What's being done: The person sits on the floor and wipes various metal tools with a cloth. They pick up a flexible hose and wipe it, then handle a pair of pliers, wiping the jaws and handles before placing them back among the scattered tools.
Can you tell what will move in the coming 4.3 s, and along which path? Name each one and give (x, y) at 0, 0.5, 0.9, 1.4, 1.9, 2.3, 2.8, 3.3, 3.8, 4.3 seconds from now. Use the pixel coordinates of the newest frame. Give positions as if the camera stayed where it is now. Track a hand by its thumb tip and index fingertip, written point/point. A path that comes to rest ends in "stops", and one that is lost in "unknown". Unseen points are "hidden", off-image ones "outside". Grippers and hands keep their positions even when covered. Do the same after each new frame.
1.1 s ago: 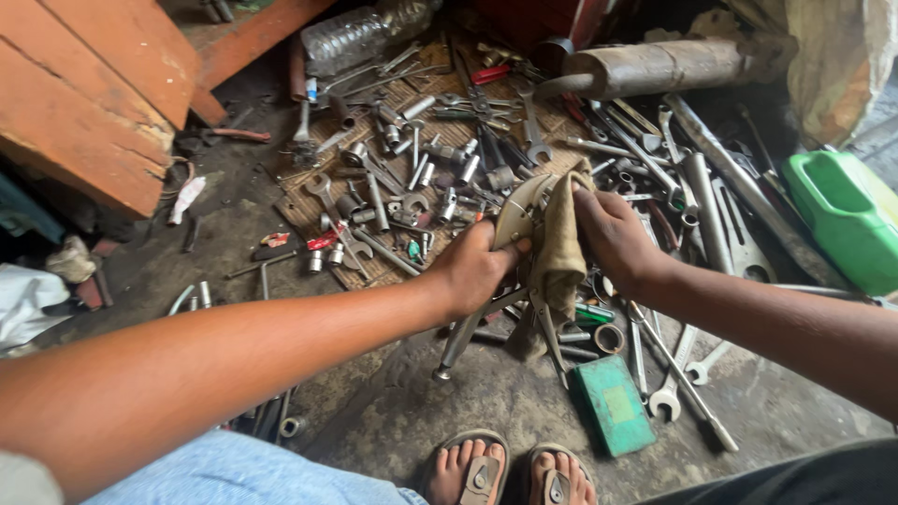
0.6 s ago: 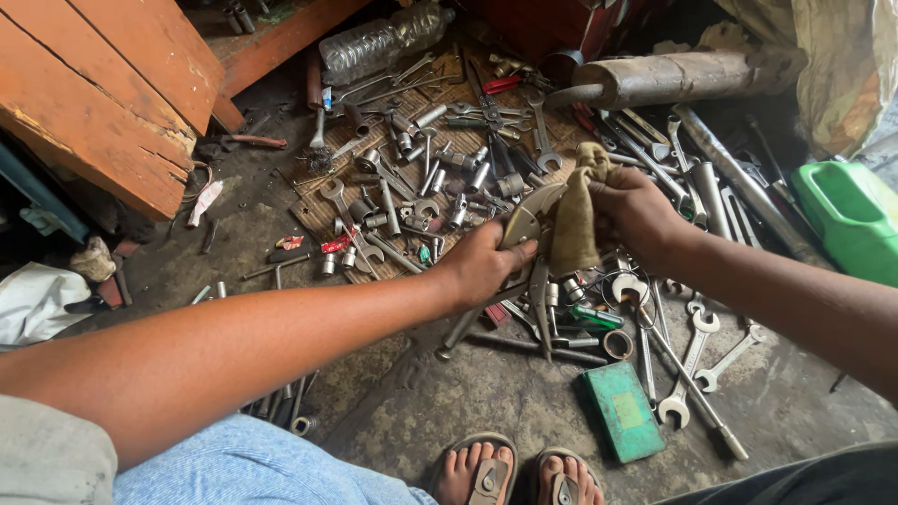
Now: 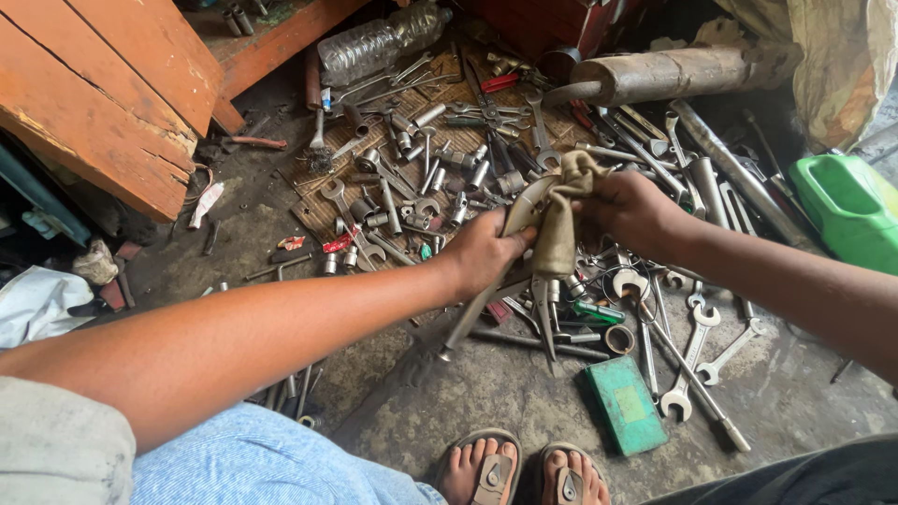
metal locking pliers: (515, 243) (522, 229) (578, 108) (596, 108) (596, 117) (593, 122) (593, 92) (563, 77) (550, 76) (561, 81)
dirty khaki cloth: (558, 224) (559, 227) (604, 179) (640, 112) (618, 138) (623, 145) (715, 83) (629, 171) (580, 121) (587, 164)
left hand: (532, 228)/(536, 241) (541, 228)/(549, 233) (580, 112)/(594, 116) (621, 82)/(619, 96) (608, 94)/(625, 111) (611, 97)/(627, 117) (591, 66)/(601, 87) (563, 53)/(569, 83) (548, 61)/(562, 74) (559, 60)/(571, 81)
right hand: (574, 210)/(565, 221) (574, 215)/(573, 216) (640, 88)/(618, 90) (649, 88)/(630, 84) (638, 103)/(614, 115) (639, 121)/(623, 118) (816, 26)/(753, 24) (649, 130)/(627, 115) (564, 171)/(601, 121) (584, 150)/(579, 103)

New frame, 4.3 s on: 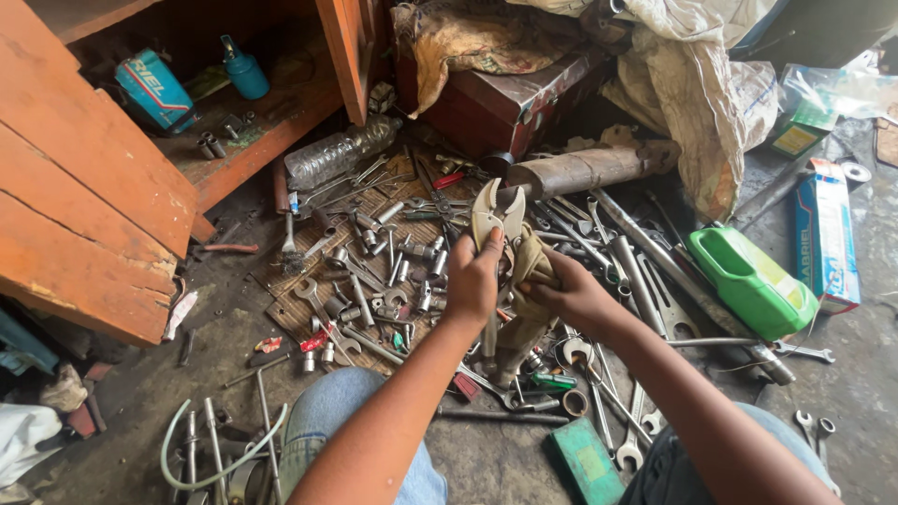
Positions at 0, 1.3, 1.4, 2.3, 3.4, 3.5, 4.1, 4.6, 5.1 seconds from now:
metal locking pliers: (498, 238) (480, 242) (479, 243) (518, 275) (507, 269) (509, 269) (507, 267) (502, 269) (493, 267)
dirty khaki cloth: (526, 297) (545, 281) (528, 284) (533, 307) (537, 307) (535, 310) (536, 317) (537, 326) (524, 335)
left hand: (494, 227)/(505, 236) (450, 219)/(465, 219) (446, 223)/(456, 222) (520, 240)/(521, 227) (489, 227)/(510, 231) (493, 229)/(513, 230) (491, 224)/(513, 227) (481, 224)/(506, 230) (468, 219)/(499, 226)
right hand: (523, 289)/(513, 251) (581, 255)/(550, 255) (549, 272)/(528, 260) (536, 273)/(521, 277) (528, 285)/(516, 287) (532, 283)/(518, 289) (535, 285)/(519, 294) (530, 291)/(515, 292) (529, 291)/(512, 295)

